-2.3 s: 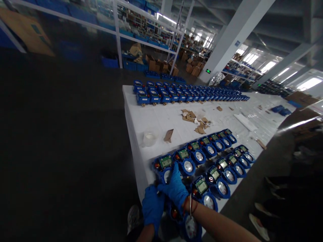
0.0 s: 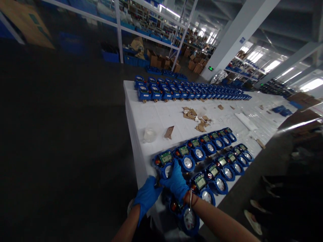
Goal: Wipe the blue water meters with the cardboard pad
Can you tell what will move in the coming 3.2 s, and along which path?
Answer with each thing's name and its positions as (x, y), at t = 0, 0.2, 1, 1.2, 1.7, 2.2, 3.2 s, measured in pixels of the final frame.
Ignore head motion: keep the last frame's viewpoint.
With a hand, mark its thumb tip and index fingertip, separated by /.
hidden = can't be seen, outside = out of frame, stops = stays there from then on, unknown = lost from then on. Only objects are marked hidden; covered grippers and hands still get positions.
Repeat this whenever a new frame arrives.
left hand: (159, 186)/(156, 185) (161, 182)/(158, 183) (152, 187)/(159, 181) (153, 187)/(158, 183) (156, 189)/(159, 188) (156, 190)/(162, 184) (156, 191)/(157, 193)

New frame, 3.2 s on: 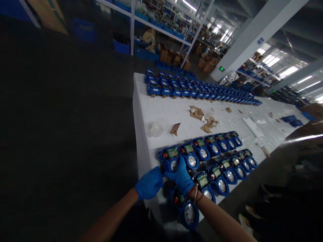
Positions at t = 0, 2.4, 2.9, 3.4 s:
blue water meter: (172, 159) (178, 159) stops
left hand: (162, 183)/(163, 186) (171, 168)/(167, 169) (166, 167)/(163, 167) (166, 136)/(163, 138)
right hand: (166, 172)/(179, 156) (176, 174)/(186, 155) (178, 176)/(190, 155) (209, 158)/(214, 151)

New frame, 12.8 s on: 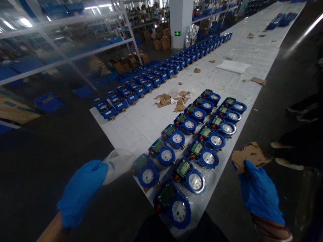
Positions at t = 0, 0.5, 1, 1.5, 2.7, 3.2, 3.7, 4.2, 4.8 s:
clear plastic measuring cup: hidden hidden (110, 171) (114, 152) (139, 140) (142, 140) (146, 140) stops
stained brown cardboard pad: (251, 157) (251, 156) (248, 157) (236, 160) hidden (223, 151) (226, 153) stops
right hand: (241, 170)/(243, 159) (241, 171)/(245, 159) (238, 172)/(241, 160) (230, 180)/(233, 165) unknown

